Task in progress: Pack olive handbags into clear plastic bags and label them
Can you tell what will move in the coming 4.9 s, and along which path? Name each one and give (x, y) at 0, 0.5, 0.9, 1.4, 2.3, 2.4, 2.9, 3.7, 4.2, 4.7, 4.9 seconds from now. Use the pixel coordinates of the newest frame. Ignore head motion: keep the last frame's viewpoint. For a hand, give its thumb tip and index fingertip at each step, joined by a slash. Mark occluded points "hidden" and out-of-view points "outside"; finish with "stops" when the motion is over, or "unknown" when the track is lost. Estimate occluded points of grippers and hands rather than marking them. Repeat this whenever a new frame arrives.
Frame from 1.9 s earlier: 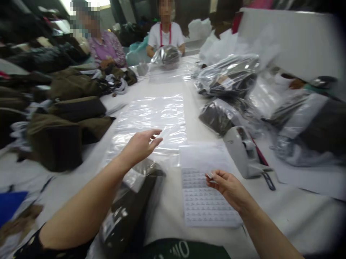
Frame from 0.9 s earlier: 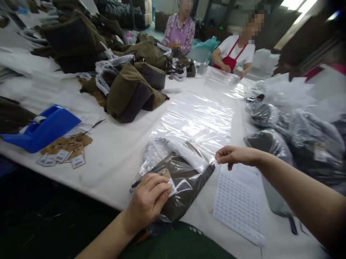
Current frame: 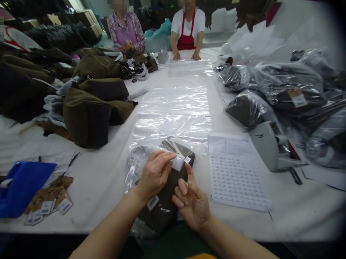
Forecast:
olive handbag in clear plastic bag: (159, 187) (159, 187) (159, 187) (159, 187) (159, 187) (159, 187) (159, 187) (159, 187) (159, 187) (162, 190) (152, 189)
small white sticker: (187, 160) (188, 160) (169, 193) (161, 211) (154, 214) (154, 215) (155, 214) (156, 214) (156, 214) (179, 229) (174, 239)
left hand: (170, 163)/(176, 156) (166, 153)/(173, 147) (121, 188)/(129, 179) (123, 224)/(126, 216) (129, 251)/(143, 222) (129, 249)/(144, 221) (134, 244)/(149, 219) outside/(155, 231) (115, 178)/(122, 179) (133, 163)/(137, 159) (134, 158)/(136, 155)
right hand: (188, 181)/(187, 166) (192, 178)/(188, 164) (177, 248)/(167, 204) outside/(157, 221) outside/(153, 223) outside/(154, 223) outside/(153, 222) outside (182, 204)/(196, 179) (190, 210)/(187, 188) (207, 186)/(209, 169)

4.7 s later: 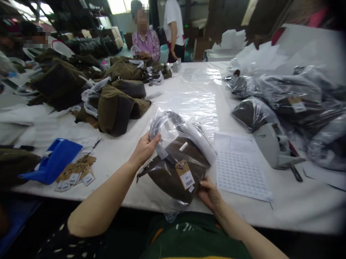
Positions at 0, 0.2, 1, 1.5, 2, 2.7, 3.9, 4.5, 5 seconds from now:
olive handbag in clear plastic bag: (177, 162) (174, 151) (183, 168) (172, 172) (165, 177) (165, 177) (170, 187) (172, 174) (172, 170)
small white sticker: (191, 189) (190, 181) (216, 167) (204, 168) (190, 173) (192, 173) (196, 143) (183, 139) (183, 143)
left hand: (160, 134)/(160, 135) (165, 127)/(163, 128) (162, 163)/(157, 156) (142, 182)/(137, 178) (131, 179)/(128, 174) (132, 177)/(129, 171) (165, 148)/(174, 144) (176, 150)/(182, 148) (176, 152)/(183, 148)
right hand: (199, 182)/(196, 168) (214, 164)/(215, 154) (227, 131)/(219, 129) (207, 169)/(200, 165) (198, 178)/(191, 166) (194, 171)/(194, 174) (196, 142)/(199, 147) (182, 138)/(186, 141) (183, 142)/(185, 144)

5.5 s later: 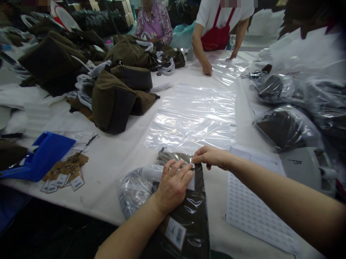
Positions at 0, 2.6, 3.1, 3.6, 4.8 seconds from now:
olive handbag in clear plastic bag: hidden outside outside hidden (182, 211)
right hand: (191, 162)/(195, 164) outside unknown

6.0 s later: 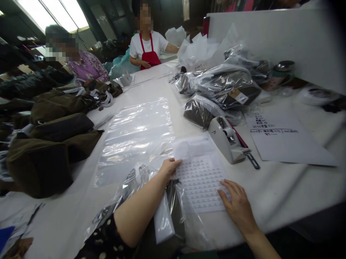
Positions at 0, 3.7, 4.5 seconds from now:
sheet of small white stickers: (199, 174) (198, 164) (195, 170)
olive handbag in clear plastic bag: (151, 219) (151, 219) (140, 216)
small white sticker: hidden (204, 163) (177, 208)
left hand: (183, 160)/(180, 163) (168, 134)/(169, 133) (169, 213)/(166, 215)
right hand: (220, 190)/(221, 181) (202, 164)/(205, 169) (177, 209)/(183, 211)

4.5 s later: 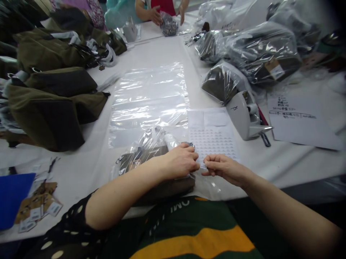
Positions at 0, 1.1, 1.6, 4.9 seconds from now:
small white sticker: (203, 165) (175, 155) (184, 186) hidden
left hand: (192, 169)/(189, 171) (176, 158)/(176, 165) (184, 186)/(179, 192) unknown
right hand: (204, 165)/(208, 168) (196, 181)/(203, 160) (199, 184)/(191, 178) unknown

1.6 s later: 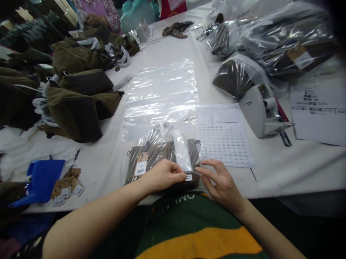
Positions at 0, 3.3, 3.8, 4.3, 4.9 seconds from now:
olive handbag in clear plastic bag: (292, 47) hidden hidden (147, 78) (150, 191)

